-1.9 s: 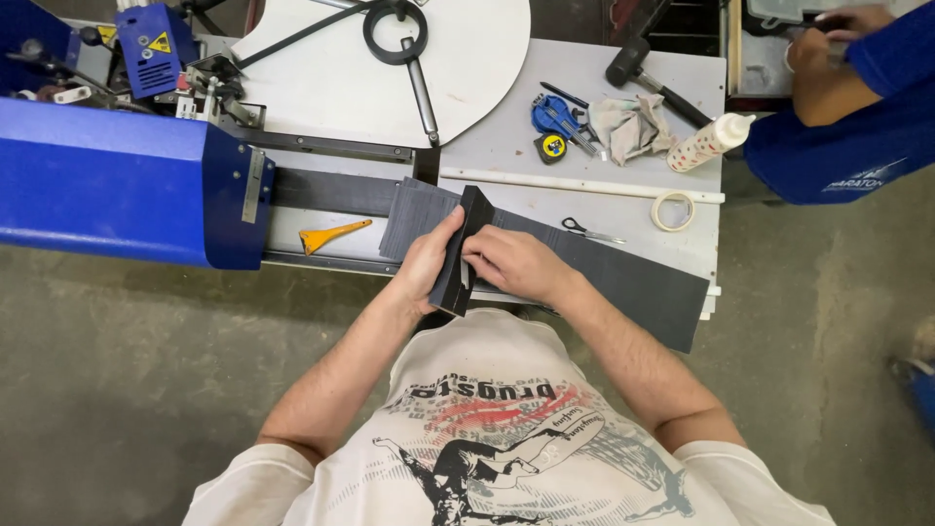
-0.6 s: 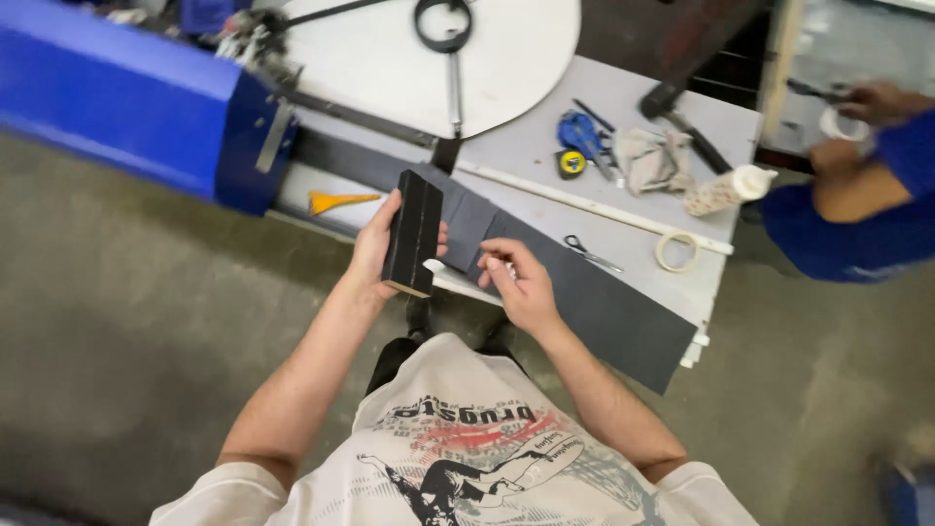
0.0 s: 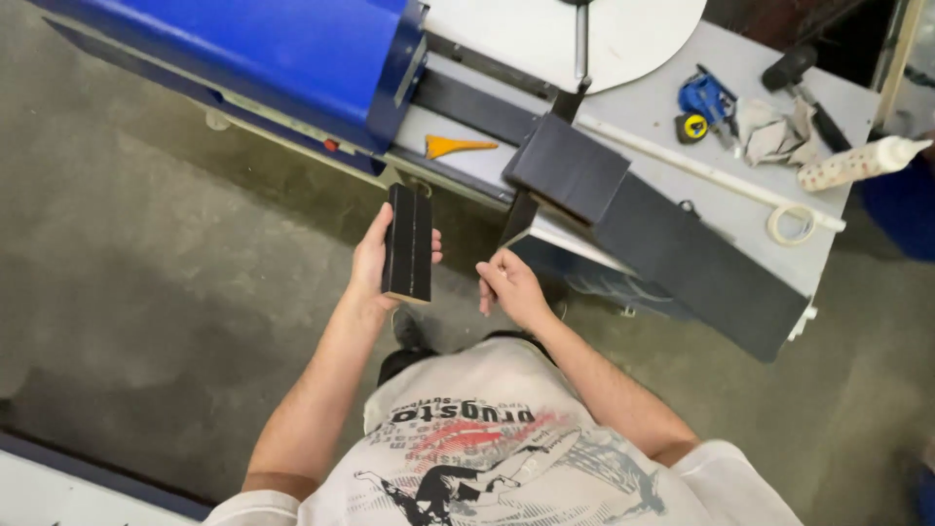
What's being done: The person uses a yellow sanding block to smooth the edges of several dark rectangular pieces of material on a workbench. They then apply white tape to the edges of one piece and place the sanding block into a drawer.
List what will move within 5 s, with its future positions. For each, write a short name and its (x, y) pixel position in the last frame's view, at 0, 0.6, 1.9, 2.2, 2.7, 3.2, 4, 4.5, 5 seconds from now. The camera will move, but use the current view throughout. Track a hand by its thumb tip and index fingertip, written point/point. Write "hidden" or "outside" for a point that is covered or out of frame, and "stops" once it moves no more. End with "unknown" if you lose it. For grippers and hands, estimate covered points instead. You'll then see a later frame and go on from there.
bundle of narrow dark board strips: (409, 244) (332, 306) (311, 297) (349, 264) (586, 234) (635, 234) (666, 216) (659, 224) (659, 224)
yellow plastic scraper: (456, 146) (456, 146) (440, 149) (467, 175) (646, 267) (657, 268) (852, 520) outside outside
left hand: (389, 206)/(429, 226) (325, 270)/(358, 291) (302, 269)/(348, 286) (365, 241)/(366, 215) (598, 216)/(588, 200) (656, 244)/(632, 209) (664, 220)/(649, 189) (897, 313)/(865, 319) outside
right hand: (476, 263)/(487, 282) (454, 273)/(453, 275) (460, 153)/(454, 141) (442, 184)/(453, 195) (617, 258)/(615, 257) (656, 248)/(649, 239) (837, 499)/(840, 510) outside outside

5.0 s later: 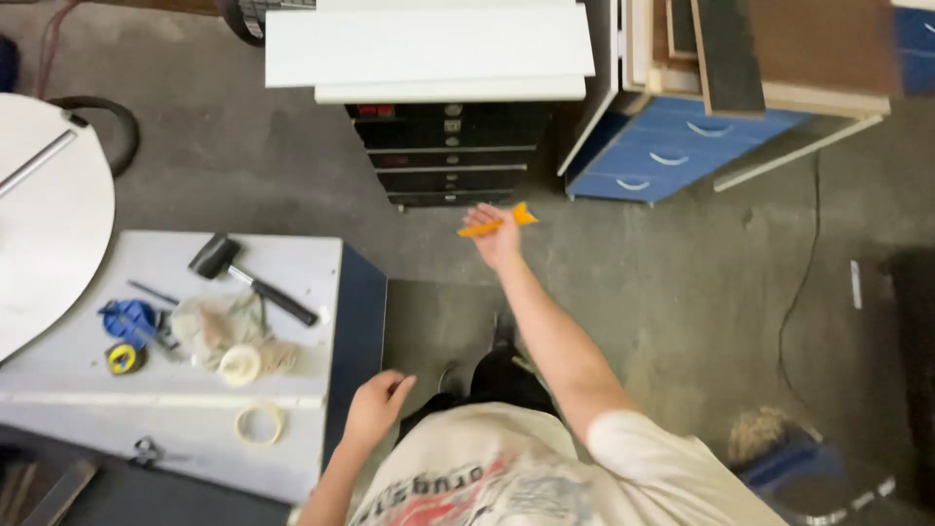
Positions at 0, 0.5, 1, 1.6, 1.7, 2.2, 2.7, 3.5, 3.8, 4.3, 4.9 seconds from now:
yellow plastic scraper: (498, 222) (471, 137) (468, 157) (488, 246) (521, 192) (520, 152) (521, 148) (525, 124) hidden hidden hidden
black foam-lined tool drawer: (450, 111) (455, 104) (461, 102) (471, 148) (471, 148) (471, 148) (471, 148) (461, 152) (465, 127) (457, 118) (457, 118)
left hand: (412, 380)/(401, 396) (416, 354)/(415, 362) (418, 333)/(418, 344) (417, 315)/(417, 325) (416, 314)/(417, 323) (428, 311)/(426, 320) (427, 310)/(425, 320) (414, 320)/(413, 329) (413, 317)/(417, 325) (413, 414)/(417, 410) outside
right hand: (495, 211)/(480, 206) (468, 119)/(461, 114) (465, 144)/(462, 139) (478, 232)/(480, 237) (521, 190)/(517, 197) (517, 156)/(531, 139) (517, 157)/(521, 149) (481, 192)/(472, 201) (481, 127)/(472, 144) (427, 229)/(427, 229) outside

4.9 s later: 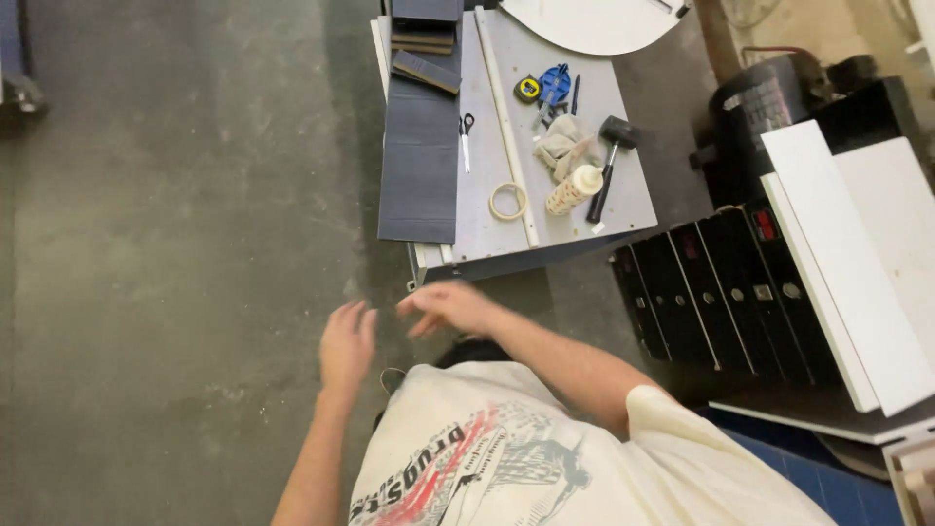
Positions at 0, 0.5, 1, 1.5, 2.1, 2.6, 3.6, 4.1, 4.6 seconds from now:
roll of white masking tape: (507, 202) (503, 170) (362, 144) (353, 145) (360, 87) (363, 64) hidden hidden hidden
black-handled scissors: (466, 137) (466, 137) (466, 137) (466, 137) (466, 137) (466, 137) (331, 130) hidden hidden
blue-fronted drawer with white compartments: hidden (379, 113) (379, 113) (382, 141) (309, 111) (328, 134) (341, 137) (363, 141) (380, 83)
left hand: (370, 311)/(363, 304) (274, 246)/(272, 247) (224, 93)/(226, 98) (177, 24)/(185, 32) (214, 48)/(236, 44) (230, 60)/(242, 60) (263, 53)/(268, 54) (299, 61)/(306, 72) outside
right hand: (413, 299)/(400, 307) (490, 184)/(495, 189) (353, 147)/(363, 154) (348, 146)/(356, 157) (344, 90)/(350, 97) (434, 102)/(433, 110) (324, 125)/(324, 131) (322, 165)/(325, 174) (351, 132)/(355, 140)

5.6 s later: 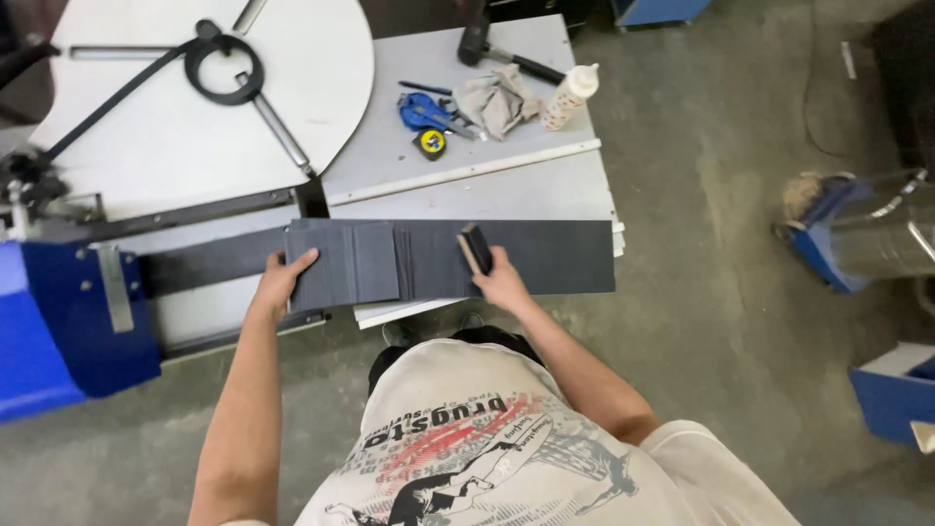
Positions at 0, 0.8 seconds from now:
bundle of narrow dark board strips: (476, 250) (624, 234)
right hand: (473, 277)/(486, 255) (603, 224)/(614, 232)

